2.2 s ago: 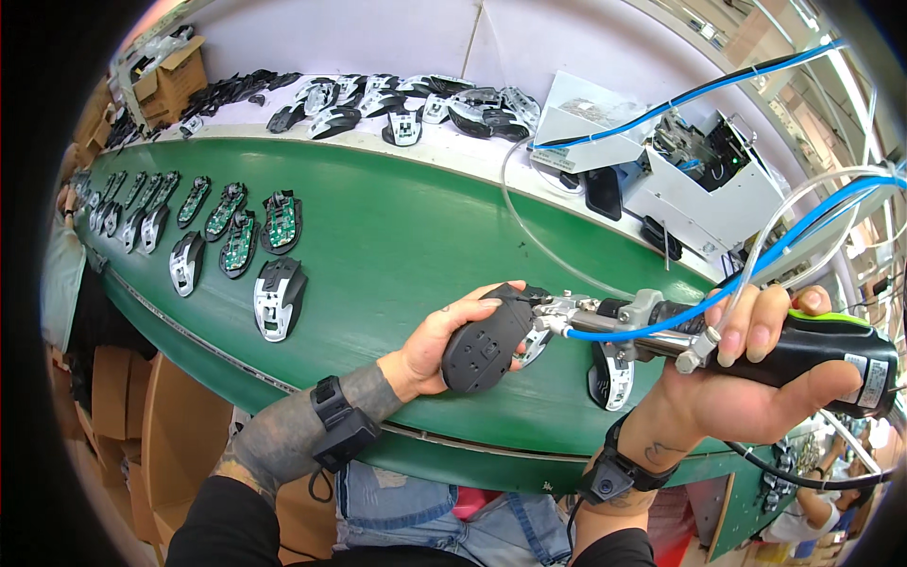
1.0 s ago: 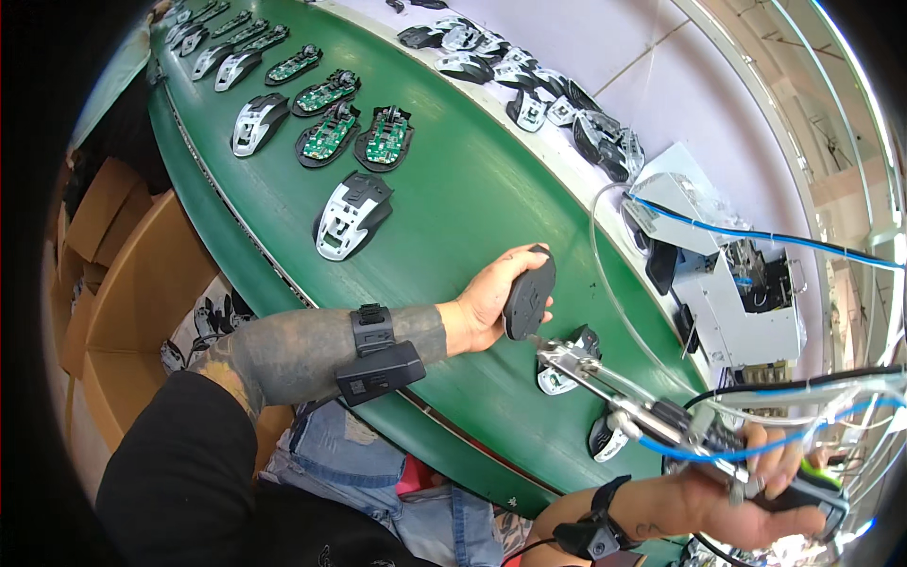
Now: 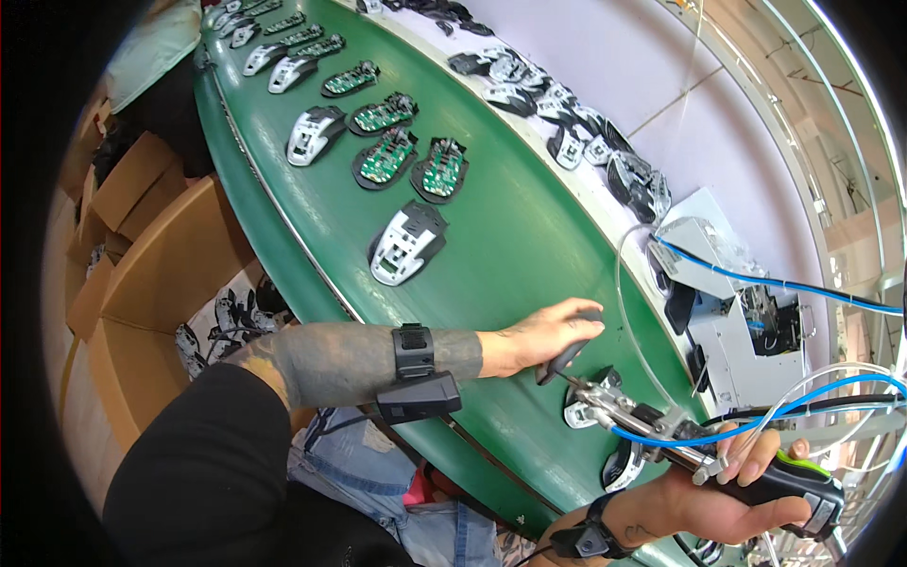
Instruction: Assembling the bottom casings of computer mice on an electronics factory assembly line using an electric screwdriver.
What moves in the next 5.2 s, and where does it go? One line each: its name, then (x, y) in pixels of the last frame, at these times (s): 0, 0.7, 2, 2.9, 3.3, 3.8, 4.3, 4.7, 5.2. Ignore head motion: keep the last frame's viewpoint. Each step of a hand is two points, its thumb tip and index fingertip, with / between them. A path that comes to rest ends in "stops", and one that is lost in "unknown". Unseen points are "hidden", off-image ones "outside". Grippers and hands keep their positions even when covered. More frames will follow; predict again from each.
electric screwdriver: (723, 461) (773, 498) (761, 482) (754, 487) (746, 486) (743, 494) (747, 497) (748, 500) (736, 488)
black and white mouse: (570, 347) (621, 433) stops
black and white mouse: (407, 244) (450, 171) (474, 214) (587, 340) (575, 374) (581, 379) (574, 387) (573, 391) (580, 330)
black and white mouse: (313, 135) (313, 135) (415, 165) (441, 208) stops
left hand: (592, 320)/(596, 309) (476, 174)/(462, 143) (426, 179)/(430, 141) (611, 311)/(624, 297) (600, 351)/(620, 337) (607, 351)/(623, 341) (602, 358)/(614, 356) (603, 366)/(615, 360) (588, 288)/(606, 291)
right hand: (804, 515)/(797, 447) (812, 516)/(807, 466) (808, 508)/(806, 457) (807, 533)/(813, 474) (793, 546)/(809, 481) (793, 553)/(804, 485) (788, 560)/(804, 489) (788, 561)/(800, 490) (793, 547)/(801, 472)

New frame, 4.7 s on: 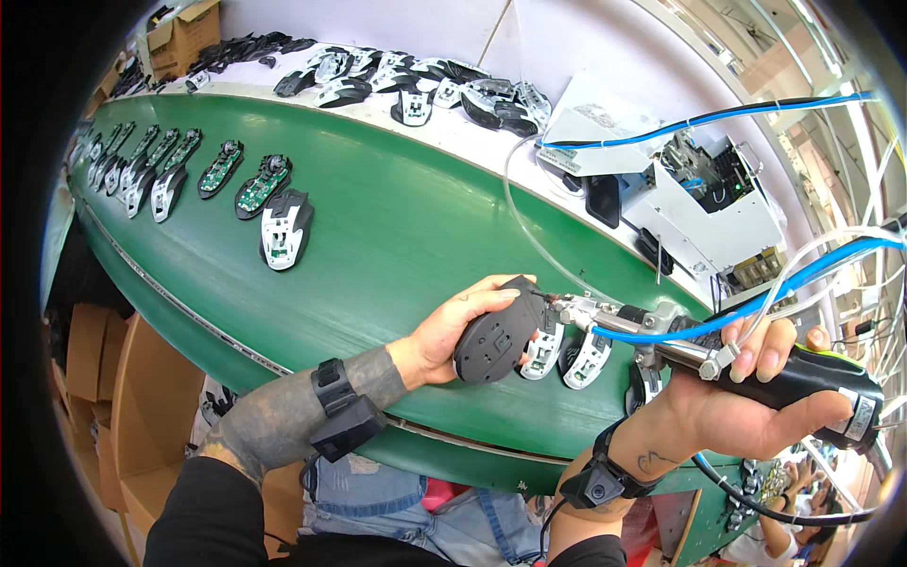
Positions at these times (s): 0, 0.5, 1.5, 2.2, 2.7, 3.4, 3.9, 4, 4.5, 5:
electric screwdriver: (751, 366) (719, 358) (726, 370) (709, 373) (760, 362) (763, 367) (759, 377) (761, 381) (763, 386) (771, 393)
black and white mouse: (497, 332) (467, 269) (456, 273) (467, 298) (520, 364) stops
black and white mouse: (285, 230) (285, 230) (285, 230) (285, 230) (293, 239) (486, 326) (489, 337) (493, 341) (482, 344) (470, 311)
left hand: (510, 291)/(531, 281) (458, 225)/(484, 219) (454, 230)/(474, 230) (473, 254)/(492, 248) (342, 229)/(315, 201) (494, 283)/(517, 258) (494, 293)/(519, 273) (498, 296)/(523, 274) (494, 300)/(520, 272) (471, 262)/(489, 248)
right hand: (846, 423)/(816, 324) (843, 405)/(801, 299) (859, 410)/(816, 309) (862, 421)/(809, 304) (861, 362)/(813, 287) (863, 415)/(841, 316) (861, 443)/(839, 334) (862, 448)/(844, 336) (861, 453)/(843, 338) (867, 458)/(854, 350)

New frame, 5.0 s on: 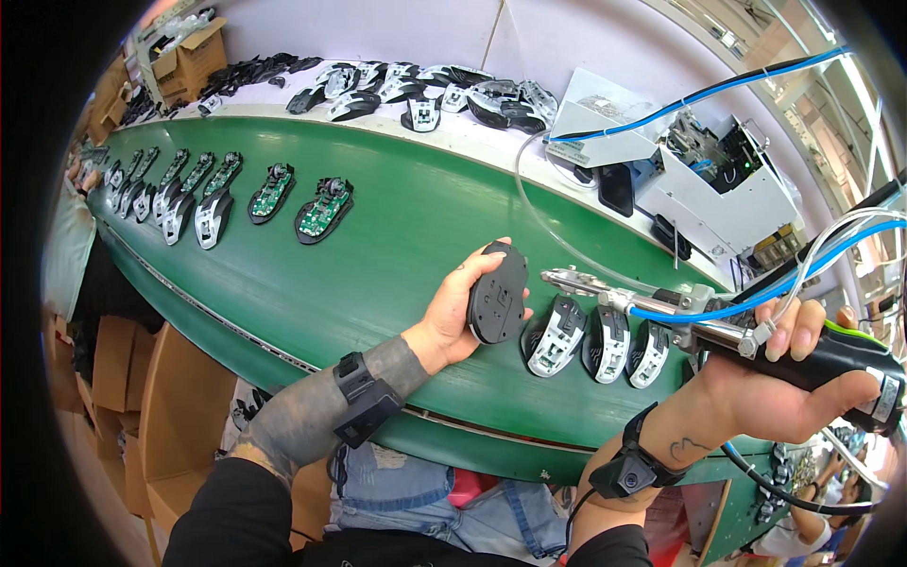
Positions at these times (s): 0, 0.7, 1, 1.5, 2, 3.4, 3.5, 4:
electric screwdriver: (765, 344) (763, 325) (766, 323) (770, 332) (786, 358) (743, 342) (739, 345) (694, 299)
black and white mouse: (497, 293) (508, 308) (507, 310) (475, 274) (449, 260) (458, 288) stops
left hand: (495, 256)/(511, 244) (507, 271)/(531, 249) (505, 270)/(533, 249) (467, 234)/(489, 223) (449, 222)/(462, 208) (461, 255)/(481, 238) (465, 256)/(485, 240) (470, 257)/(483, 241)
right hand: (870, 401)/(842, 298) (861, 373)/(824, 281) (863, 366)/(824, 269) (882, 367)/(830, 272) (901, 393)/(858, 284) (900, 380)/(812, 224) (898, 382)/(805, 230) (878, 315)/(763, 180)

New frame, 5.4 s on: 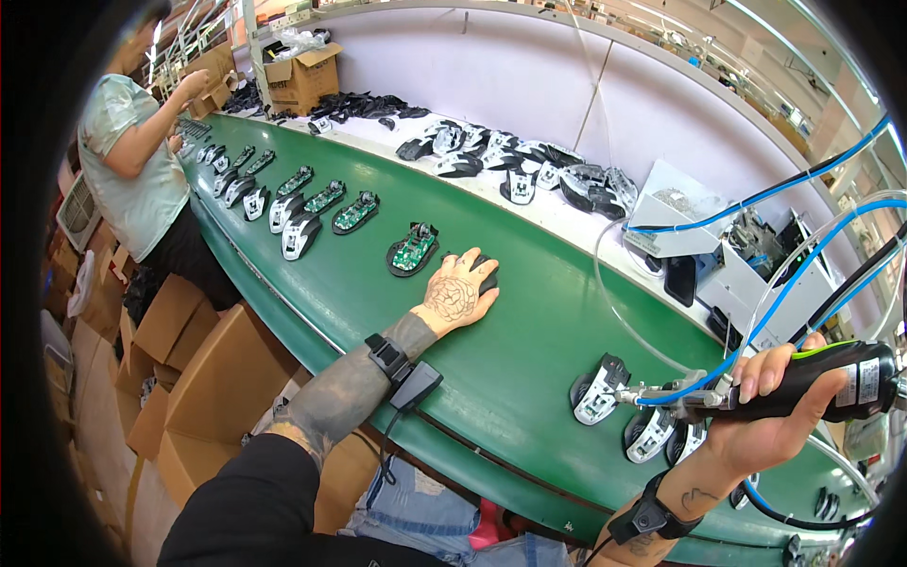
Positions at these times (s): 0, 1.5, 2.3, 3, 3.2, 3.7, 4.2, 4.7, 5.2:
electric screwdriver: (772, 390) (778, 412) (785, 430) (779, 407) (781, 437) (752, 420) (753, 418) (754, 408) (759, 394)
black and white mouse: (475, 276) (573, 378) (566, 364) (567, 371) (564, 358) (566, 357) (555, 345) (552, 341) (542, 333)
left hand: (492, 295)/(492, 265) (580, 361)/(606, 340) (575, 344)/(592, 329) (571, 353)/(601, 334) (567, 338)/(588, 337) (566, 333)/(588, 332) (554, 317)/(572, 313) (543, 300)/(572, 303) (542, 304)/(560, 300)
right hand: (843, 384)/(809, 340) (857, 461)/(837, 375) (862, 475)/(847, 390) (860, 451)/(834, 367) (869, 482)/(852, 392) (856, 461)/(816, 359) (861, 464)/(818, 356) (864, 438)/(811, 344) (864, 423)/(804, 329)

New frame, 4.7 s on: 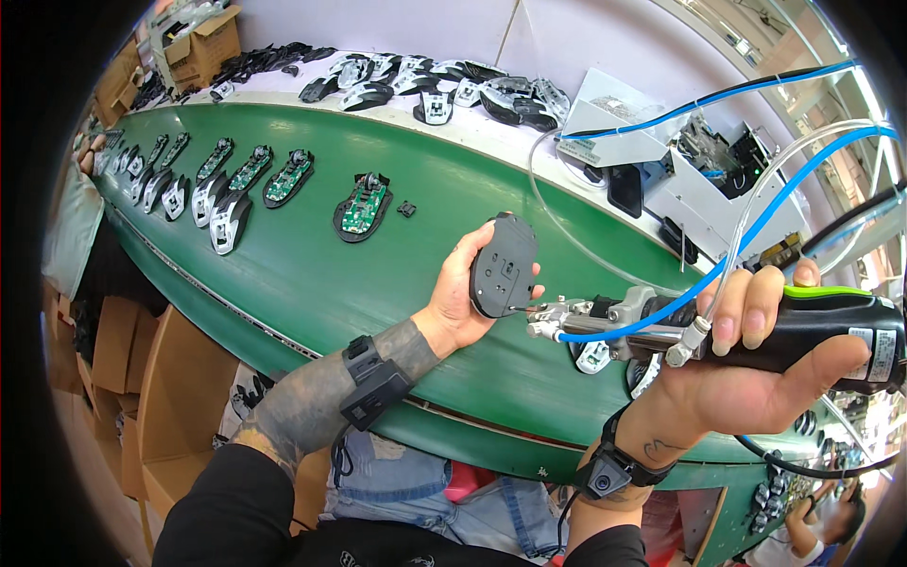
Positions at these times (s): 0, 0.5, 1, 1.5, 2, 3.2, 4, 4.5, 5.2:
electric screwdriver: (744, 329) (749, 314) (806, 341) (797, 350) (799, 340) (796, 346) (794, 349) (789, 344) (767, 334)
black and white mouse: (503, 266) (489, 259) (519, 262) (547, 361) stops
black and white mouse: (228, 223) (228, 223) (228, 223) (228, 223) (334, 174) (526, 293) (529, 314) (519, 301) (512, 303)
left hand: (487, 224)/(519, 223) (488, 228)/(505, 221) (530, 277)/(535, 233) (391, 225)/(362, 169) (369, 187)/(352, 150) (517, 254)/(544, 244) (529, 280)/(555, 259) (509, 262)/(540, 247) (514, 269)/(544, 248)
right hand: (860, 368)/(800, 264) (859, 353)/(793, 248) (884, 371)/(850, 296) (871, 351)/(843, 297) (871, 352)/(843, 288) (872, 407)/(852, 313) (875, 409)/(846, 314) (874, 392)/(842, 307) (878, 364)/(834, 283)

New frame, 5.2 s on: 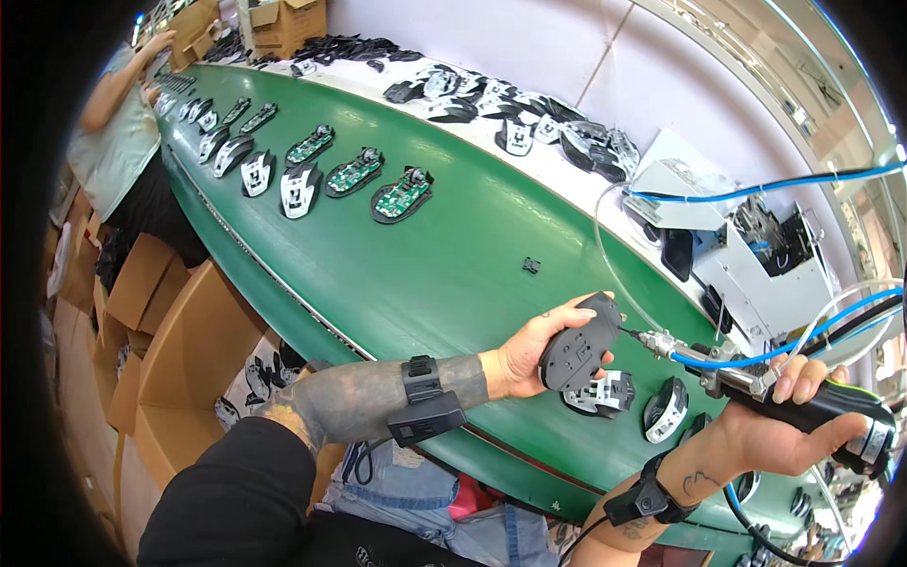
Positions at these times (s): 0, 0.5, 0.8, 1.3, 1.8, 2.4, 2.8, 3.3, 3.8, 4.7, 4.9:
electric screwdriver: (779, 397) (777, 408) (773, 403) (759, 393) (774, 411) (760, 407) (795, 437) (817, 437) (813, 435) (810, 423) (807, 415)
black and white mouse: (580, 343) (567, 308) (561, 301) (563, 303) (559, 307) (561, 321) (566, 381) stops
black and white mouse: (299, 190) (299, 190) (299, 190) (299, 190) (299, 190) (299, 190) (299, 190) (297, 193) (421, 204) (576, 327) (578, 350)
left hand: (586, 313)/(609, 298) (571, 277)/(583, 269) (562, 267)/(583, 263) (559, 266)/(585, 265) (564, 274)/(576, 273) (560, 284)/(578, 281) (596, 351)/(594, 323) (331, 194)/(319, 167) (441, 219)/(442, 188) (573, 288)/(596, 283) (576, 320)/(604, 309)
right hand: (861, 427)/(837, 363) (865, 440)/(843, 370) (860, 434)/(827, 348) (853, 435)/(821, 349) (863, 462)/(842, 368) (852, 455)/(821, 353) unknown

